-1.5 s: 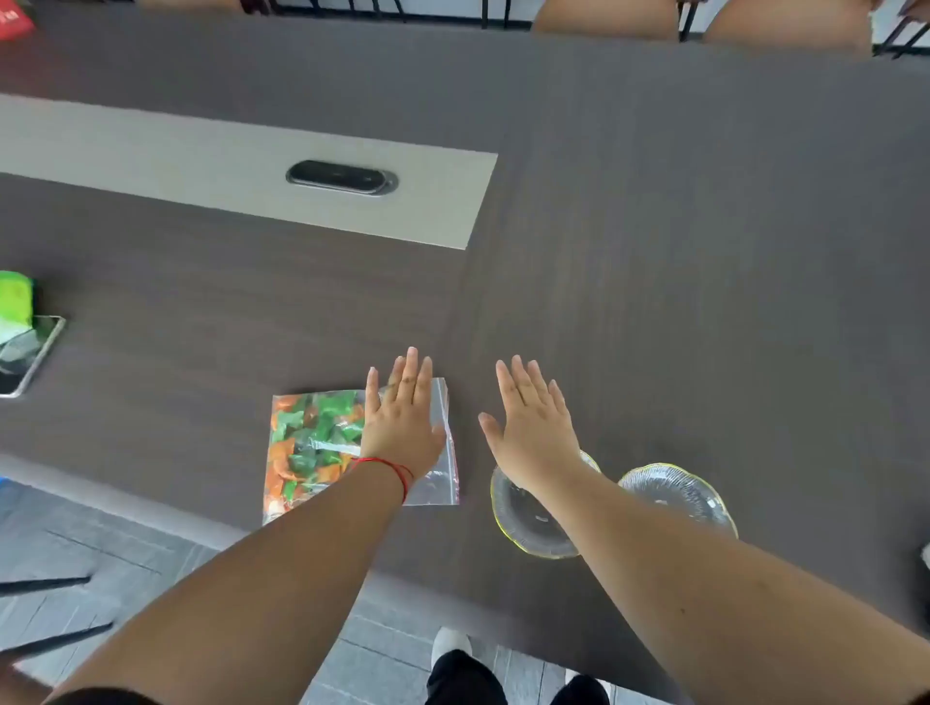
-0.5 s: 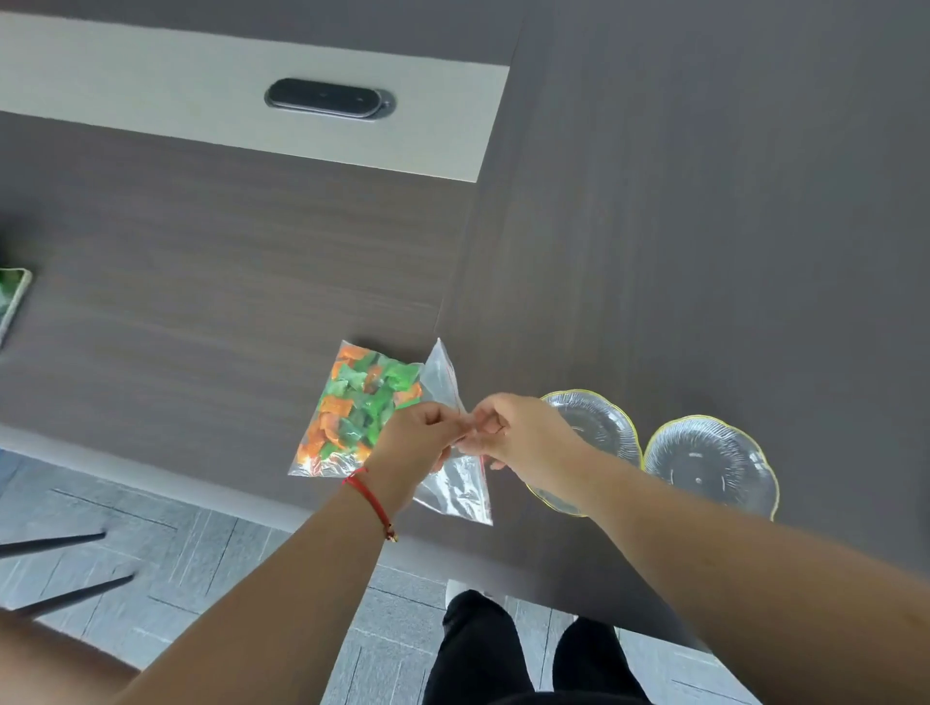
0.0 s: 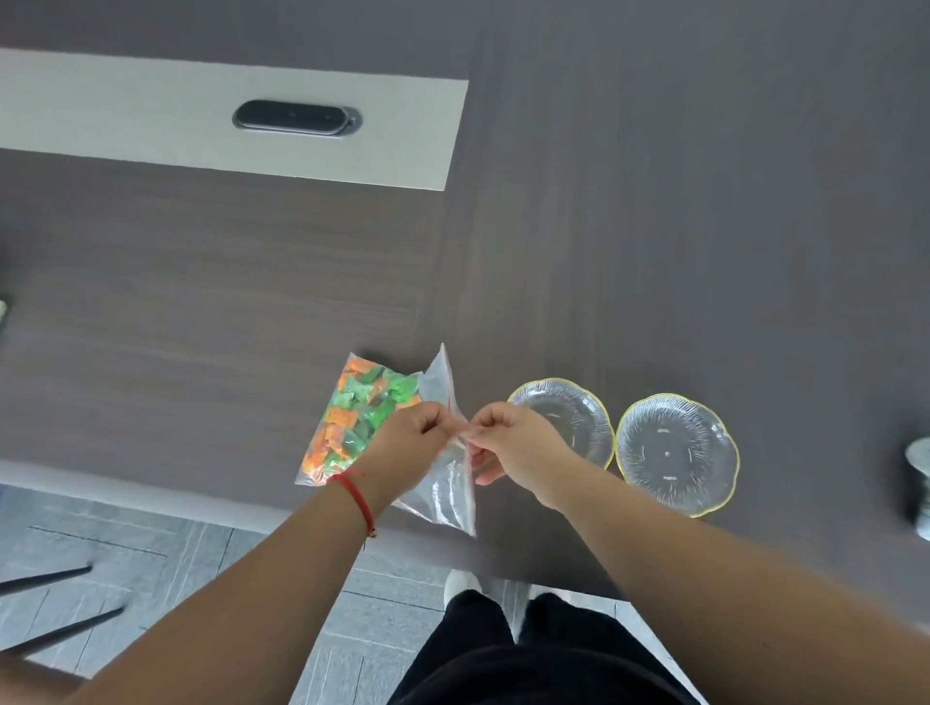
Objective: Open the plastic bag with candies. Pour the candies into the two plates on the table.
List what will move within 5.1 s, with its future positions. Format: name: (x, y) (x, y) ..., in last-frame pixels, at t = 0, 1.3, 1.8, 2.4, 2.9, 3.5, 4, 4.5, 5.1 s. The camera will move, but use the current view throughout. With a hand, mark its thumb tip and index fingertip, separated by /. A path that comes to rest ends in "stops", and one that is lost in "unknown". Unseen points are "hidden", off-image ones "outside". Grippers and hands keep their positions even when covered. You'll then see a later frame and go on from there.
clear plastic zip bag: (385, 426) (436, 395) (478, 395) (504, 450) (497, 427) (498, 423) (496, 425) (499, 418) (493, 414)
left hand: (456, 421)/(446, 444) (466, 473)/(440, 392) (386, 466)/(374, 450) (370, 449)/(388, 431) (364, 403)/(380, 405) (375, 387)/(392, 393) (373, 382)/(391, 389) (379, 362)/(397, 368) (377, 349)/(401, 352)
right hand: (473, 432)/(474, 438) (475, 449)/(464, 458) (538, 403)/(515, 395) (632, 417)/(626, 404) (636, 411)/(636, 400) (626, 420)/(622, 410) stops

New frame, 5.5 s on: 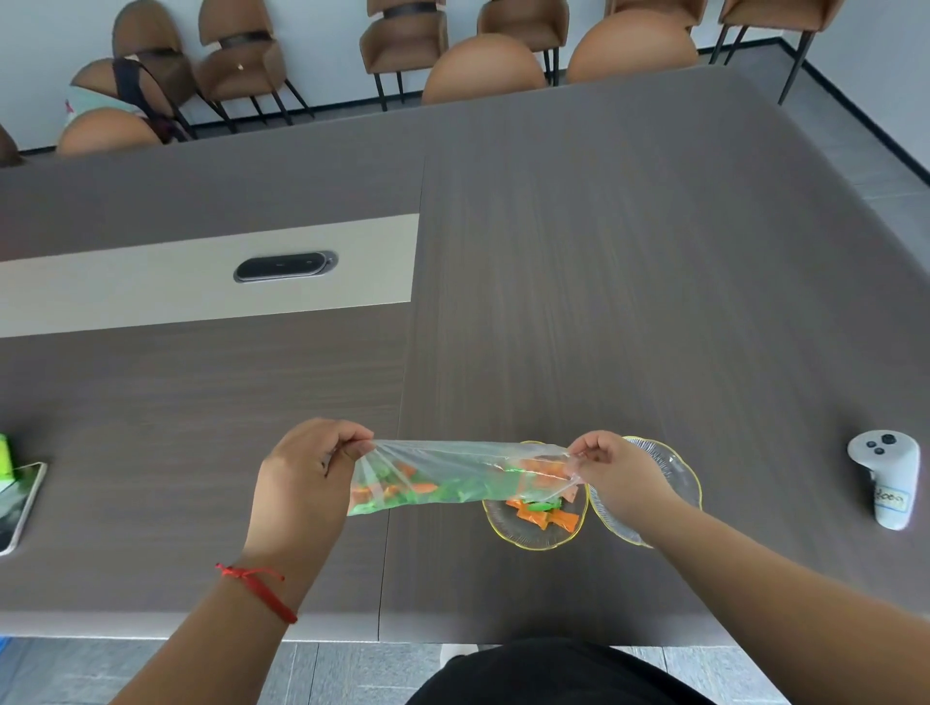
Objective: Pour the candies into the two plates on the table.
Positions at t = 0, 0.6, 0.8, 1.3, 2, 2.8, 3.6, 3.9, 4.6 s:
clear plastic zip bag: (458, 474) (457, 476) (455, 486) (471, 480) (449, 505) (627, 457) (656, 446) (660, 440) (724, 433)
left hand: (353, 443)/(371, 442) (353, 446)/(370, 446) (346, 461)/(360, 457) (360, 443)/(375, 442) (327, 506)/(332, 507) (540, 390)/(549, 391) (667, 356)/(657, 363) (706, 351)/(694, 346) (852, 340)/(815, 338)
right hand: (568, 464)/(566, 456) (566, 467)/(565, 461) (565, 469)/(565, 465) (579, 469)/(579, 465) (550, 458)/(537, 459) (735, 476)/(736, 476) (736, 508)/(733, 504) (736, 505)/(731, 500) (764, 506)/(765, 498)

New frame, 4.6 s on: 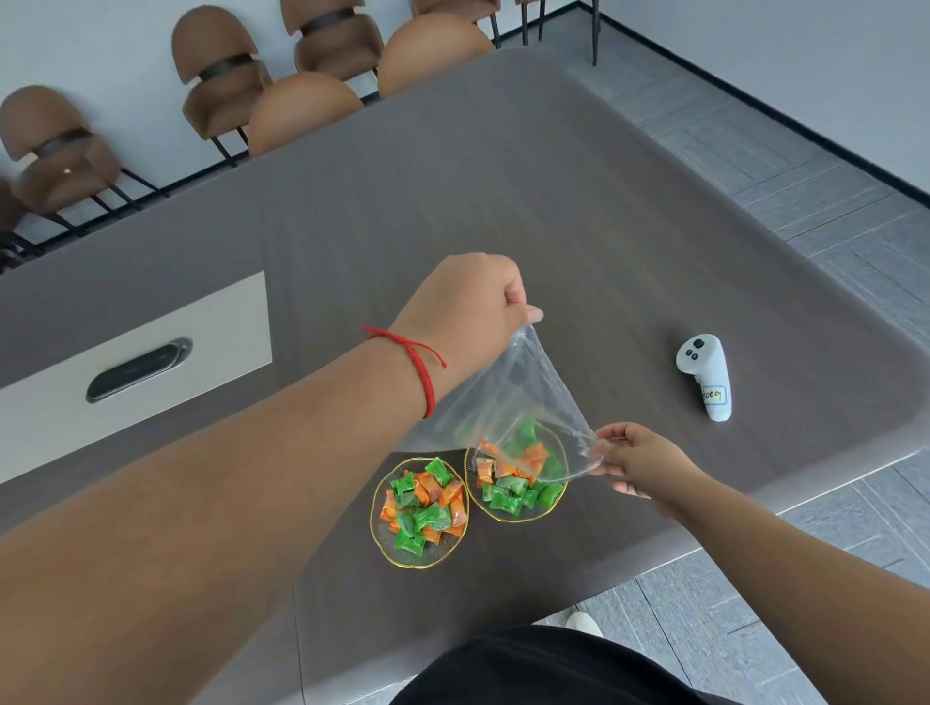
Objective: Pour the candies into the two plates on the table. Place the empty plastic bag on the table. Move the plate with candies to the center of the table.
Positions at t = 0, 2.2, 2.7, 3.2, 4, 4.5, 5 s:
clear plastic zip bag: (506, 407) hidden (255, 564) (255, 564) (255, 564) (255, 564) hidden
gold-rimmed glass plate: (420, 512) (420, 512) (420, 512) (419, 511) (377, 491) (185, 402) (137, 336)
gold-rimmed glass plate: (516, 471) (516, 471) (516, 471) (510, 467) (469, 436) (290, 344) (210, 295)
right hand: (594, 448)/(594, 441) (501, 440)/(508, 444) (538, 418)/(539, 403) (550, 441)/(550, 448) (517, 404)/(512, 419) (353, 320)/(348, 331) (269, 286)/(265, 291)

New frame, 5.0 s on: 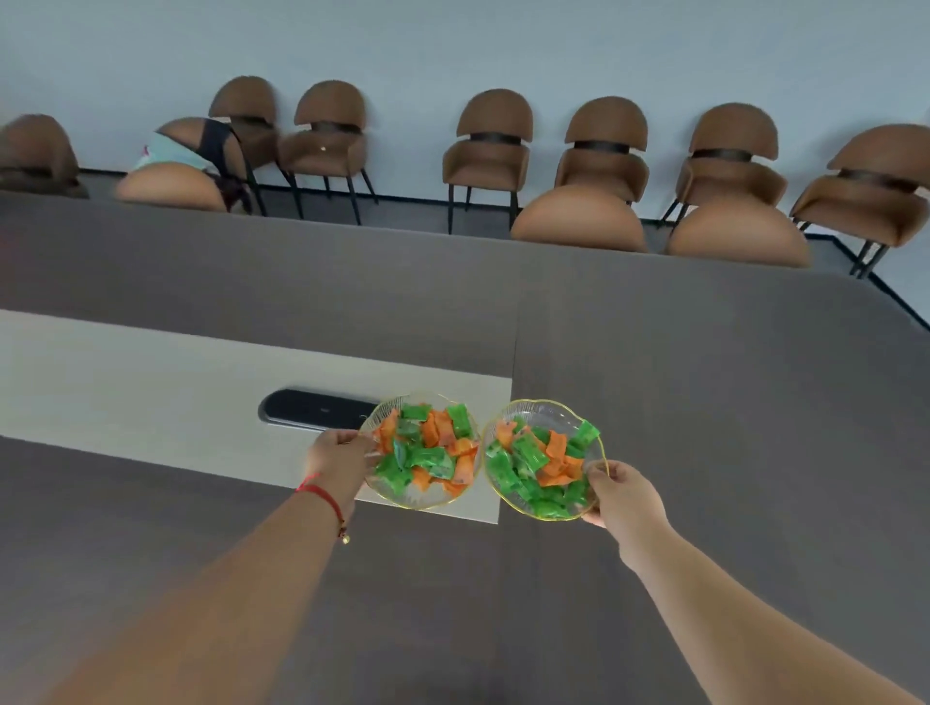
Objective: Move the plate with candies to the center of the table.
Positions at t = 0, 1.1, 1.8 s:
gold-rimmed glass plate: (420, 451) (434, 422) (434, 424)
gold-rimmed glass plate: (545, 459) (519, 434) (518, 435)
left hand: (372, 442)/(371, 439) (393, 405)/(395, 418) (386, 403)/(388, 422)
right hand: (596, 470)/(583, 469) (557, 436)/(552, 437) (562, 437)/(564, 439)

